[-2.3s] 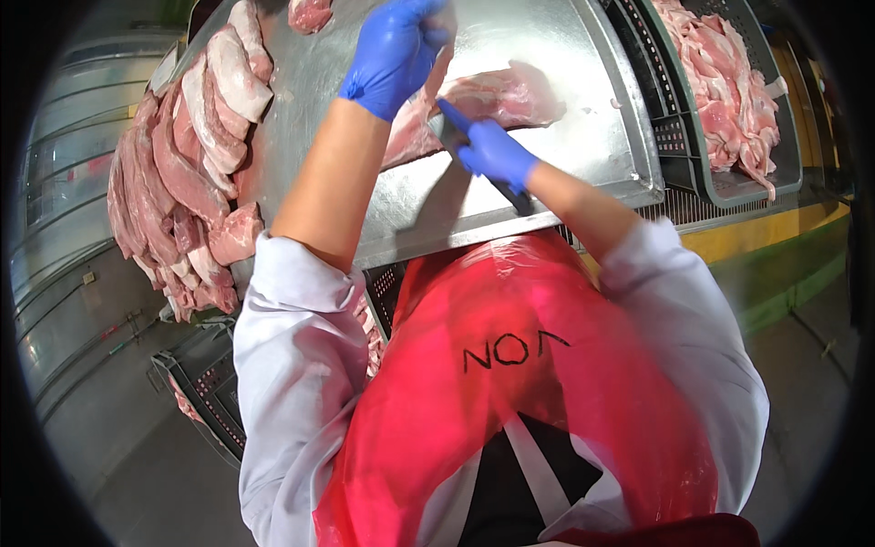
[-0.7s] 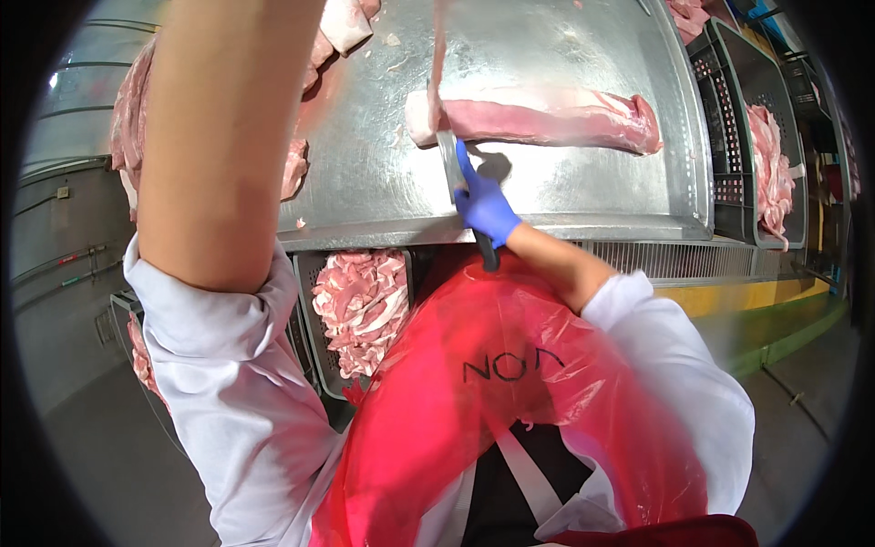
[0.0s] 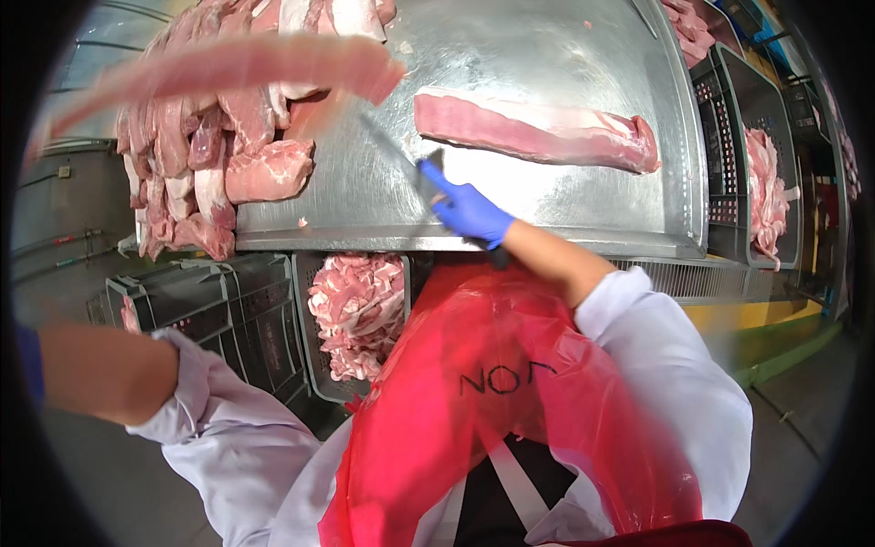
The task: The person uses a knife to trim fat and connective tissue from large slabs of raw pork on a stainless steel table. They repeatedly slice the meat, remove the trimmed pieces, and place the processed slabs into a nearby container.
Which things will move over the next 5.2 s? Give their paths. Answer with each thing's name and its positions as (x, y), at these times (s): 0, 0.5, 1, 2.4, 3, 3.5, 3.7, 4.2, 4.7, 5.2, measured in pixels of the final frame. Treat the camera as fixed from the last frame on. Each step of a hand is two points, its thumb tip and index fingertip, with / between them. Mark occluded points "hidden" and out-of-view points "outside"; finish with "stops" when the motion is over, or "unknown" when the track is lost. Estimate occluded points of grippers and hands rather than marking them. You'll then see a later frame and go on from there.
black-handled butcher knife: (424, 181) (573, 101) (545, 107) (512, 132) (519, 85) (511, 136) (520, 132) (633, 143) (620, 163) (596, 171)
thin strip of pork trim: hidden hidden hidden hidden hidden hidden hidden (534, 182) (540, 187) (546, 218)
right hand: (439, 195)/(427, 156) (578, 124)/(573, 80) (544, 118)/(528, 78) (532, 125)/(492, 130) (559, 95)/(517, 77) (546, 132)/(503, 134) (560, 128)/(518, 132) (658, 135)/(621, 135) (657, 168)/(622, 156) (654, 188)/(619, 169)

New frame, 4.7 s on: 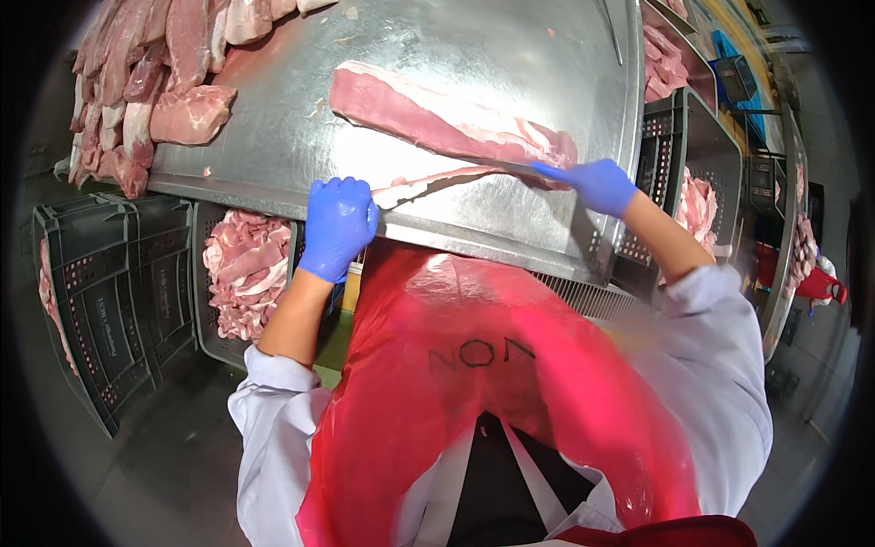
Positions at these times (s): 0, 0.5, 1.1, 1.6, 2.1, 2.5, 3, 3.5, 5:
black-handled butcher knife: (533, 174) (503, 176) (565, 242) (532, 219) (525, 184) (498, 217) (543, 179) (524, 136) (449, 161)
pink pork loin: (451, 126) (451, 126) (451, 126) (451, 126) (454, 140) (454, 157) (471, 155) (459, 140) (459, 140)
thin strip of pork trim: (435, 179) (429, 212) (202, 258) hidden hidden hidden hidden hidden hidden
long strip of pork fat: hidden hidden hidden hidden hidden hidden hidden (529, 115) (467, 93)
left hand: (372, 204)/(363, 202) (354, 243)/(345, 241) (176, 299)/(179, 303) (318, 118)/(311, 90) (399, 130)/(403, 105) (414, 158)/(401, 144) (523, 125)/(506, 123) (535, 117)/(517, 121) (492, 33)/(480, 39)
right hand: (573, 188)/(537, 167) (564, 207)/(528, 179) (582, 264)/(579, 223) (526, 239)/(554, 209) (506, 203)/(543, 182) (493, 237)/(524, 206) (545, 167)/(573, 143) (518, 157)/(534, 124) (453, 180)/(459, 143)

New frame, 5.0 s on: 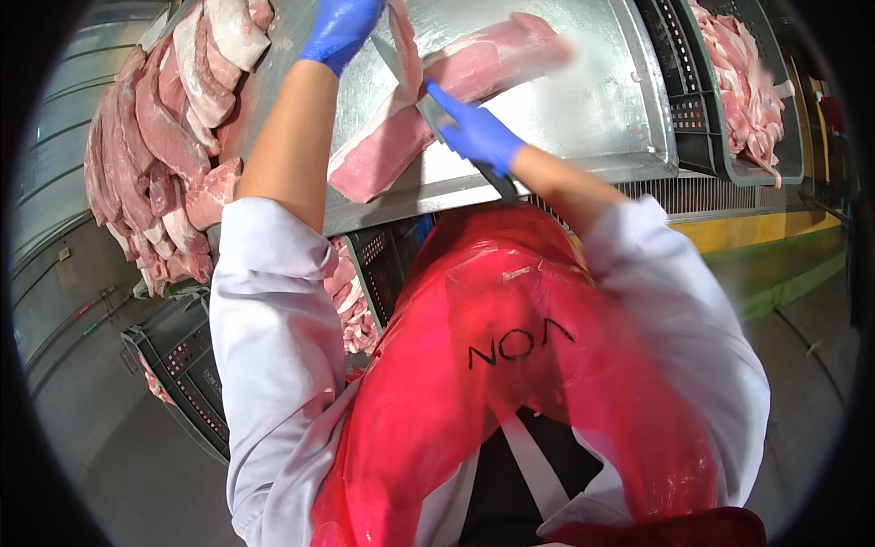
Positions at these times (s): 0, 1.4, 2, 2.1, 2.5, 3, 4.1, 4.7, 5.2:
black-handled butcher knife: (437, 116) (342, 153) (351, 151) (394, 115) (509, 40) outside (512, 39) (470, 64) (476, 120)
pink pork loin: (437, 96) (437, 96) (437, 96) (437, 96) (434, 95) (456, 94) (464, 101) (450, 96) (450, 96)
long strip of pork fat: (405, 48) (171, 190) hidden hidden hidden hidden hidden hidden hidden
strip of pork trim: hidden hidden hidden hidden hidden hidden hidden (440, 31) (415, 47)
left hand: outside (88, 165)/(87, 145) unknown
right hand: (450, 132)/(438, 95) (361, 168)/(343, 132) (364, 165)/(342, 121) (398, 126)/(387, 79) (507, 58)/(517, 16) outside (514, 58)/(526, 9) (482, 89)/(476, 45) (475, 125)/(458, 78)

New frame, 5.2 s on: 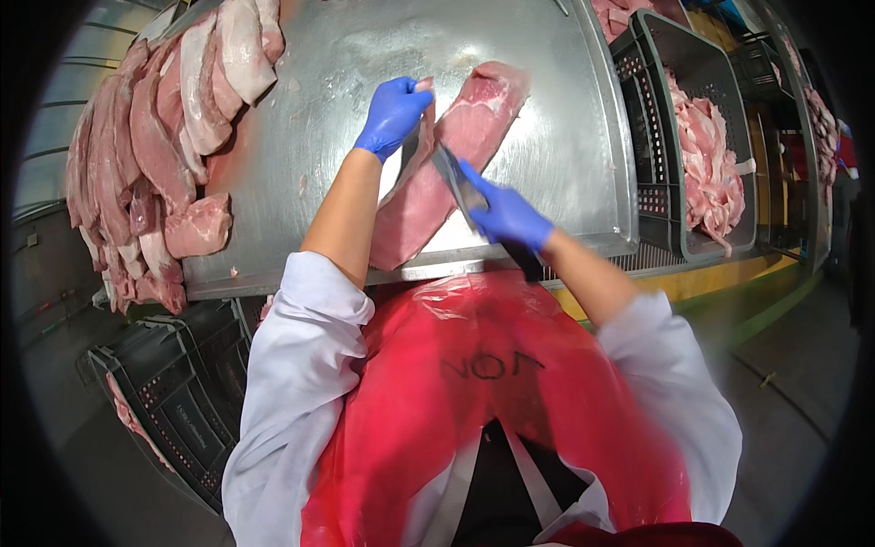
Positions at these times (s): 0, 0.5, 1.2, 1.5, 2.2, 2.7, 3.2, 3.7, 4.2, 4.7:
black-handled butcher knife: (470, 200) (422, 185) (379, 222) (341, 275) (508, 109) (508, 97) (503, 117) (510, 160) (482, 184) (435, 189)
strip of pork trim: (427, 120) (399, 128) (293, 209) (173, 330) hidden hidden hidden hidden hidden hidden
short strip of pork trim: hidden hidden hidden hidden hidden hidden (480, 106) (472, 106) (457, 105) (414, 123)
left hand: (432, 94)/(429, 101) (396, 89)/(394, 96) (249, 128)/(266, 128) (108, 370)/(104, 339) (462, 115)/(450, 112) (471, 114)/(459, 118) (477, 110)/(465, 117) (470, 107)/(462, 110) (455, 96)/(452, 97) (407, 90)/(406, 88)
right hand: (469, 205)/(459, 156) (434, 204)/(421, 159) (394, 244)/(381, 197) (364, 290)/(337, 256) (507, 121)/(521, 82) (509, 120)/(517, 81) (520, 140)/(507, 105) (520, 173)/(505, 130) (486, 198)/(474, 152) (442, 208)/(429, 160)

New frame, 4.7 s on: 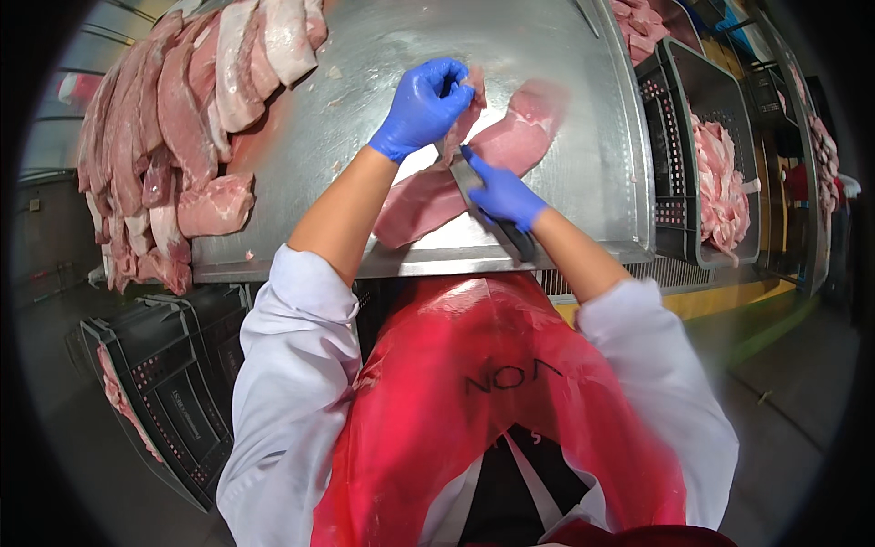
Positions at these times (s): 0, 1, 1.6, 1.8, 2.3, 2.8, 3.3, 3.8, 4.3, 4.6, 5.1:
black-handled butcher knife: (472, 185) (415, 236) (428, 206) (395, 236) (415, 210) (491, 225) (572, 243) (617, 224) (610, 195) (582, 198) (495, 185)
pink pork loin: (472, 167) (472, 167) (472, 167) (472, 167) (472, 167) (472, 167) (472, 167) (460, 154) outside hidden hidden
cut half of pork loin: hidden hidden hidden hidden hidden (424, 169) (499, 71) hidden hidden hidden hidden
short strip of pork trim: (465, 116) (267, 334) hidden hidden hidden hidden hidden hidden hidden hidden hidden
left hand: (461, 85)/(460, 83) (268, 343)/(261, 334) (376, 223)/(371, 222) (369, 222)/(368, 224) (302, 297)/(297, 286) (441, 176)/(417, 141) (469, 38)/(489, 34) (481, 159)/(461, 131) (684, 19)/(679, 12) (403, 164)/(385, 121) (237, 222)/(222, 175)
right hand: (479, 203)/(467, 157) (431, 266)/(425, 220) (439, 246)/(447, 197) (410, 263)/(406, 219) (432, 230)/(426, 187) (503, 256)/(496, 206) (577, 287)/(589, 238) (619, 264)/(632, 227) (613, 230)/(628, 191) (589, 223)/(593, 180) (512, 216)/(503, 165)

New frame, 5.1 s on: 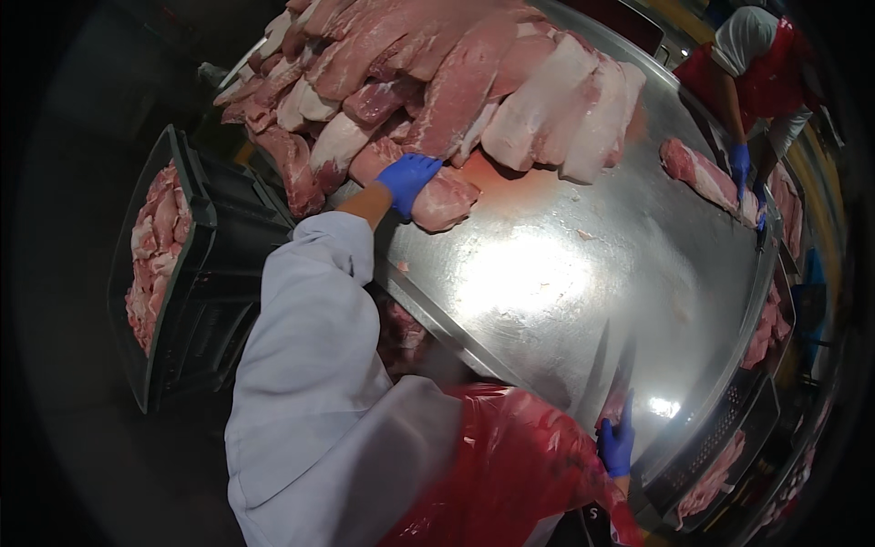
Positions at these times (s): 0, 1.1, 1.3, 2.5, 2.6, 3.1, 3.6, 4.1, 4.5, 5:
black-handled butcher knife: (618, 397) (618, 388) (614, 397) (642, 461) (648, 447) (694, 343) (698, 335) (622, 386) (600, 464) (620, 482)
fat-covered pork loin slab: (410, 185) (406, 207) (435, 226) (643, 356) (643, 348) (636, 323) (636, 323) (636, 323) (639, 325) (628, 300)
left hand: (411, 212)/(441, 163) (427, 248)/(447, 215) (476, 285)/(496, 250) (651, 373)/(685, 341) (662, 356)/(689, 317) (668, 326)/(693, 296) (671, 332)/(698, 305) (672, 323)/(696, 293) (662, 333)/(688, 286) (662, 292)/(660, 266)
right hand: (608, 423)/(634, 391) (599, 424)/(626, 392) (595, 431)/(623, 401) (624, 474)/(638, 466) (635, 456)/(650, 446) (690, 348)/(705, 338) (688, 343)/(705, 328) (616, 390)/(644, 374) (573, 493)/(607, 475) (597, 500)/(628, 488)

